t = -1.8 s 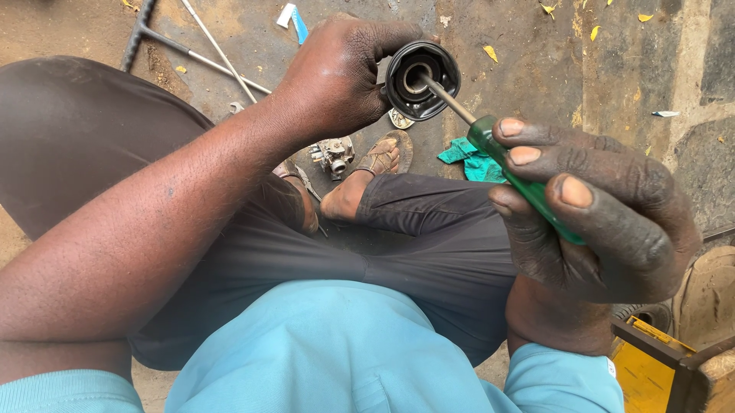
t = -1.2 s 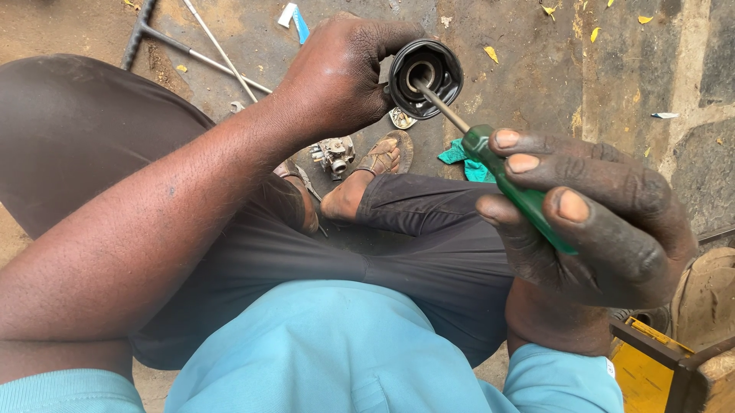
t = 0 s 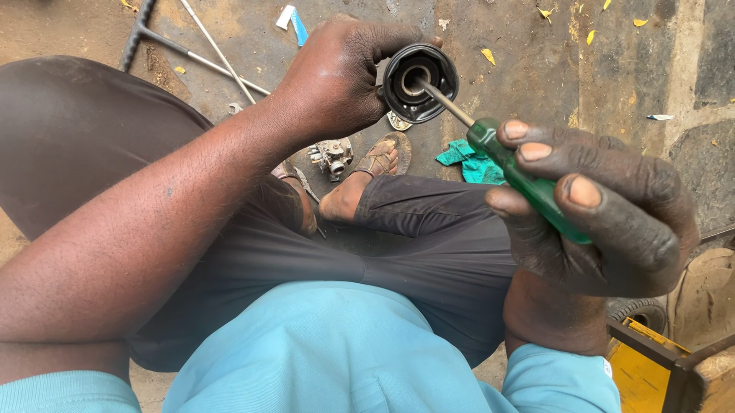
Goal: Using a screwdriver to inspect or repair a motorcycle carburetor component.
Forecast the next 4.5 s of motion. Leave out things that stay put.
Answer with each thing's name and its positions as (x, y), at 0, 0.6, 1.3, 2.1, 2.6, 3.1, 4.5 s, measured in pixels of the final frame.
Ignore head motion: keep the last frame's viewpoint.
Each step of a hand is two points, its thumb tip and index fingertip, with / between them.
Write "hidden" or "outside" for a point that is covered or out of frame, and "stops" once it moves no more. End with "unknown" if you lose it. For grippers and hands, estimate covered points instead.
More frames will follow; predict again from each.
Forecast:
green-handled screwdriver: (489, 140) (490, 136) (479, 142) (532, 144) (458, 141) (426, 139) (416, 140)
black carburetor diaphragm slide: (420, 83) (420, 75) (421, 74) (425, 74) (430, 78) (417, 101) (418, 83)
left hand: (419, 83)/(430, 50) (420, 84)/(425, 46) (419, 81)/(420, 45) (422, 84)/(423, 43) (433, 78)/(422, 43) (408, 94)/(430, 76) (395, 79)/(426, 67)
right hand: (490, 193)/(566, 183) (506, 193)/(557, 180) (481, 201)/(534, 190) (539, 205)/(650, 192) unknown

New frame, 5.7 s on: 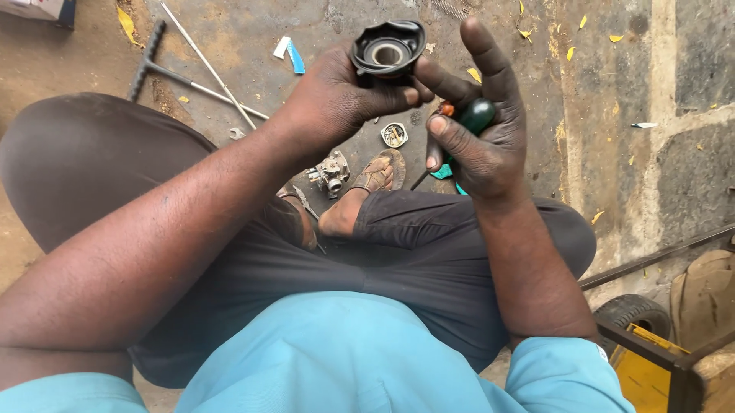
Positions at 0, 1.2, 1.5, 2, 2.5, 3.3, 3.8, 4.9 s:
green-handled screwdriver: (462, 131) (444, 124) (445, 125) (451, 127) (440, 120) (600, 72) (544, 67) (606, 37)
black carburetor diaphragm slide: (388, 53) (376, 51) (375, 50) (373, 49) (371, 54) (306, 10) (343, 25) (325, 35)
small orange plastic retainer: (447, 109) (423, 104) (423, 104) (438, 94) (419, 97) (377, 21) (403, 53) (381, 56)
left hand: (414, 95)/(417, 71) (410, 104)/(404, 77) (410, 101)/(406, 70) (410, 92)/(404, 71) (409, 100)/(403, 76) (369, 28)/(363, 25) (399, 61)/(387, 55) (375, 62)/(363, 64)
right hand: (433, 121)/(473, 30) (407, 115)/(465, 31) (408, 115)/(466, 38) (426, 108)/(481, 19) (404, 108)/(457, 27) (705, 55)/(665, 38) (664, 66)/(654, 23) (675, 57)/(637, 62)

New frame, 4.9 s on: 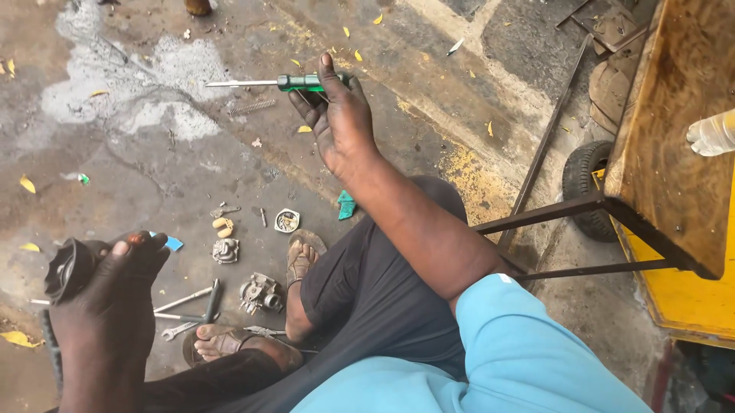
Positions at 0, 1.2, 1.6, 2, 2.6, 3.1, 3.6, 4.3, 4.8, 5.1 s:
green-handled screwdriver: (284, 83) (196, 262) (173, 281) (188, 280) (192, 283) (187, 284) (192, 285) (172, 280) (164, 280) (164, 279)
black carburetor diaphragm slide: (71, 271) (103, 252) (110, 257) (138, 251) (152, 249) (142, 249) (147, 248) (110, 251) (102, 253) (103, 253)
small orange plastic retainer: (137, 237) (167, 232) (178, 241) (202, 243) (210, 244) (202, 242) (207, 243) (174, 234) stops
left hand: (135, 246)/(129, 253) (150, 241)/(153, 237) (163, 249)/(154, 241) (186, 248)/(183, 237) (198, 247)/(197, 241) (188, 245)/(189, 239) (192, 247)/(194, 241) (156, 240)/(156, 237) (154, 239)/(149, 237) (154, 242)/(148, 239)
right hand: (329, 60)/(324, 74) (206, 280)/(200, 258) (206, 212)/(184, 199) (213, 214)/(190, 211) (223, 210)/(192, 208) (226, 201)/(187, 215) (233, 197)/(190, 212) (217, 220)/(168, 237) (218, 206)/(170, 226) (216, 213)/(162, 230)

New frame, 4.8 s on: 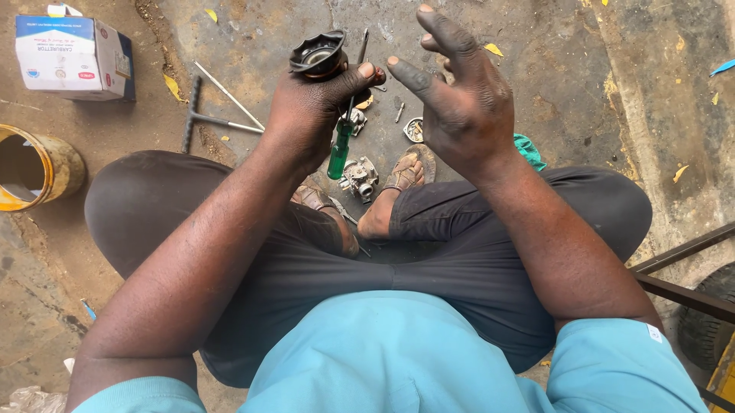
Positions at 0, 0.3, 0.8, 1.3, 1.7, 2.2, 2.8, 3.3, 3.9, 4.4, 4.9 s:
green-handled screwdriver: (347, 118) (348, 117) (361, 134) (373, 153) (370, 144) (357, 113) (441, 50) (500, 58) (494, 62) (487, 58) (488, 50)
black carburetor diaphragm slide: (318, 56) (319, 57) (351, 80) (369, 105) (363, 93) (321, 56) (244, 17) (268, 26) (277, 30) (278, 33) (271, 29)
small orange plastic retainer: (379, 76) (380, 75) (405, 113) (412, 151) (410, 135) (385, 77) (325, 16) (342, 27) (348, 33) (344, 31) (339, 21)
left hand: (367, 73)/(357, 68) (367, 76)/(355, 69) (398, 114)/(385, 106) (404, 149)/(401, 123) (402, 132)/(395, 115) (369, 75)/(359, 66) (325, 27)/(314, 8) (337, 36)/(320, 22) (344, 42)/(324, 31) (345, 44)/(328, 29) (340, 36)/(323, 14)
right hand: (438, 78)/(394, 68) (429, 84)/(388, 68) (433, 80)/(424, 42) (430, 127)/(425, 106) (430, 109)/(443, 95) (381, 117)/(398, 60) (437, 76)/(449, 39) (532, 98)/(586, 52) (533, 101)/(589, 60) (516, 87)/(543, 60) (518, 82)/(552, 59)

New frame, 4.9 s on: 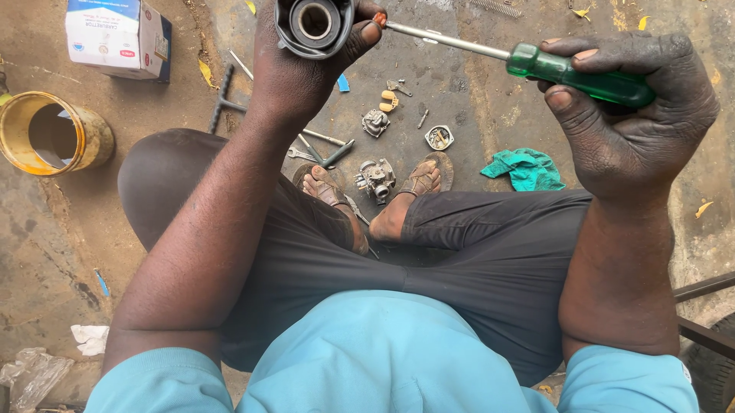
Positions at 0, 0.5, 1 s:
green-handled screwdriver: (525, 60) (549, 51) (553, 87)
black carburetor diaphragm slide: (315, 22) (316, 19) (366, 43)
small orange plastic retainer: (380, 19) (397, 5) (391, 35)
left hand: (380, 35)/(365, 13) (369, 33)/(346, 10) (381, 45)/(380, 12)
right hand: (552, 94)/(589, 73) (576, 95)/(615, 68) (585, 119)/(631, 97)

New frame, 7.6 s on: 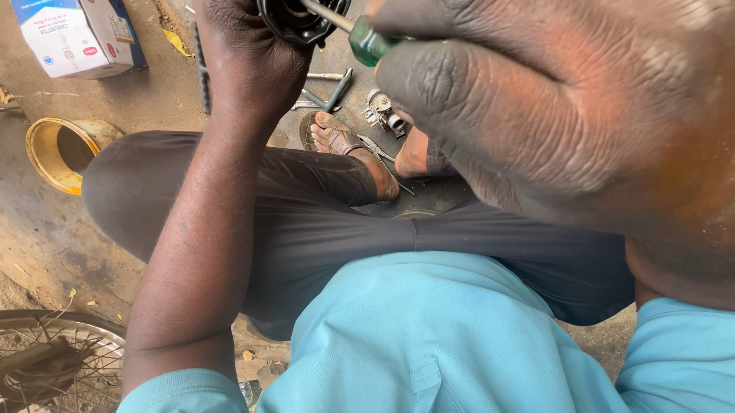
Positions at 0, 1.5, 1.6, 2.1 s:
green-handled screwdriver: (370, 40) (316, 56) (312, 67) (433, 48)
black carburetor diaphragm slide: (301, 16) outside outside outside
left hand: (313, 2)/outside outside outside outside
right hand: (439, 96)/(417, 66) (345, 83)/(377, 43) (332, 81)/(356, 42) (489, 81)/(658, 10)

